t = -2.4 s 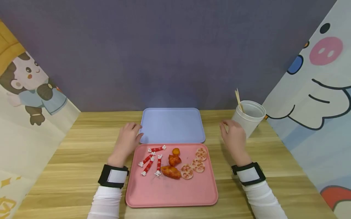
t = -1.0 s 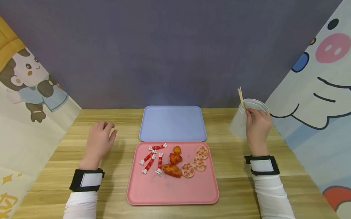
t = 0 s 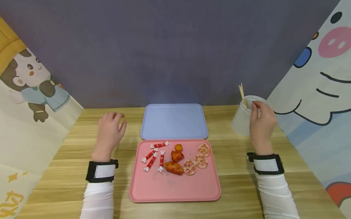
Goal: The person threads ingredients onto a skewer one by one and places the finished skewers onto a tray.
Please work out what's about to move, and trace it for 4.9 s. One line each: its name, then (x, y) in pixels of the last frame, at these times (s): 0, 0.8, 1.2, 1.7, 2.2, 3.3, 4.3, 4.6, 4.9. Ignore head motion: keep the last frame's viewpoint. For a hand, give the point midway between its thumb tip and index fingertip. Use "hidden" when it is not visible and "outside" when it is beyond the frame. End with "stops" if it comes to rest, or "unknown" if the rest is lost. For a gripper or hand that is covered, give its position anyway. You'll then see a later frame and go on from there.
wooden skewer: hidden (260, 108) (257, 110) (229, 114) (211, 121) (196, 121) (197, 122) (197, 122) (200, 123)
left hand: (124, 120) (148, 112) (160, 112) (179, 114) (202, 125) (200, 123) (200, 122) (201, 123) (203, 132)
right hand: (258, 103) (274, 100) (275, 105) (243, 111) (222, 117) (226, 119) (213, 139) (214, 139) (218, 138)

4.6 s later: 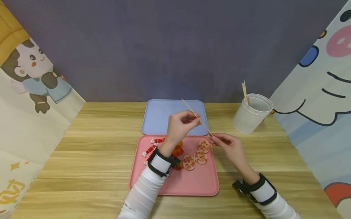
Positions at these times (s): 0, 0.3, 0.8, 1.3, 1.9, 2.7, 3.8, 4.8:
wooden skewer: (198, 119) (201, 120) (213, 122) (216, 121) (217, 120) (212, 125) (209, 126) (207, 127)
lotus root slice: (189, 163) (189, 163) (189, 163) (189, 163) (191, 164) (171, 127) (168, 116) (169, 115)
left hand: (202, 120) (203, 129) (195, 157) (192, 167) (190, 167) (175, 128) (170, 116) (172, 114)
right hand: (214, 137) (219, 136) (230, 137) (234, 135) (236, 134) (236, 133) (236, 135) (237, 137)

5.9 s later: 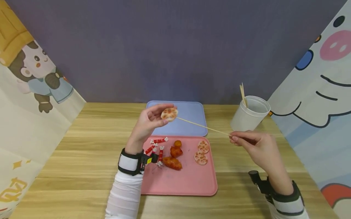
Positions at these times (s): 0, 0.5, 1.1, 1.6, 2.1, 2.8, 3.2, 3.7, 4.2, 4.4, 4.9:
wooden skewer: (206, 127) (205, 128) (202, 128) (199, 127) (196, 125) (196, 125) (191, 123) (191, 122) (191, 122) (191, 122) (204, 122)
lotus root slice: (169, 114) (170, 115) (172, 116) (175, 116) (181, 118) (186, 120) (196, 126) (203, 131) (203, 131) (203, 131) (215, 129)
left hand: (172, 113) (172, 113) (173, 115) (177, 115) (183, 117) (188, 119) (197, 126) (205, 130) (206, 131) (206, 131) (211, 146)
right hand: (235, 137) (235, 138) (232, 140) (227, 139) (222, 138) (220, 137) (214, 138) (213, 139) (213, 139) (213, 139) (225, 135)

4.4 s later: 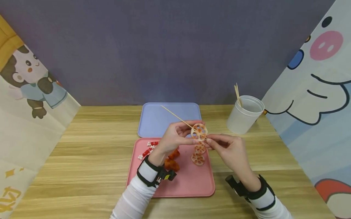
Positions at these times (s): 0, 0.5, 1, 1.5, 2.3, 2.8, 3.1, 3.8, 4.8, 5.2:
wooden skewer: (187, 123) (200, 123) (217, 126) (220, 126) (221, 127) (219, 128) (215, 125) (211, 122) (204, 120) (198, 120)
lotus root slice: (199, 132) (211, 129) (226, 131) (230, 132) (230, 132) (228, 133) (224, 130) (220, 126) (215, 125) (211, 125)
lotus root slice: (198, 159) (198, 159) (198, 159) (198, 159) (203, 161) (201, 156) (194, 147) (184, 132) (173, 115) (164, 110)
left hand: (202, 132) (208, 147) (201, 158) (201, 160) (201, 160) (200, 156) (195, 150) (184, 135) (172, 115) (161, 110)
right hand: (209, 139) (221, 135) (235, 137) (240, 137) (240, 138) (238, 138) (234, 135) (229, 131) (225, 130) (222, 130)

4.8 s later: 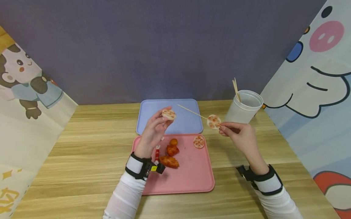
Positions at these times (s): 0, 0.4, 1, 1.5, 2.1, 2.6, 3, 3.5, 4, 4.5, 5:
wooden skewer: (202, 117) (197, 117) (193, 121) (193, 121) (193, 121) (193, 120) (193, 120) (193, 121) (193, 123) (193, 124) (189, 124)
lotus root slice: (214, 122) (210, 122) (208, 126) (208, 126) (209, 126) (209, 126) (209, 126) (209, 127) (209, 129) (209, 128) (204, 131)
lotus root slice: (169, 114) (160, 109) (159, 108) (160, 109) (161, 109) (162, 110) (164, 110) (163, 111) (163, 112) (166, 115) (171, 116)
left hand: (170, 113) (158, 107) (156, 106) (157, 106) (158, 106) (159, 107) (163, 107) (163, 108) (162, 109) (165, 112) (170, 113)
right hand: (224, 127) (221, 126) (219, 130) (219, 131) (220, 131) (220, 131) (220, 131) (220, 131) (220, 132) (220, 132) (215, 135)

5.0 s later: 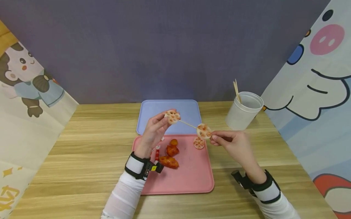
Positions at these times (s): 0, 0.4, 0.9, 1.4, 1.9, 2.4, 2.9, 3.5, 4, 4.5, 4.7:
wooden skewer: (189, 125) (189, 124) (188, 126) (185, 126) (185, 127) (190, 127) (206, 127) (220, 125) stops
lotus root slice: (204, 131) (204, 132) (203, 132) (198, 133) (198, 134) (202, 133) (217, 132) (230, 132) stops
lotus root slice: (172, 117) (174, 117) (174, 119) (185, 127) (186, 128) (191, 128) (206, 128) (220, 126) stops
left hand: (171, 113) (174, 115) (175, 119) (185, 125) (185, 125) (191, 130) (200, 142) (202, 144) stops
right hand: (215, 136) (215, 137) (212, 137) (207, 138) (206, 138) (212, 137) (226, 137) (240, 137) stops

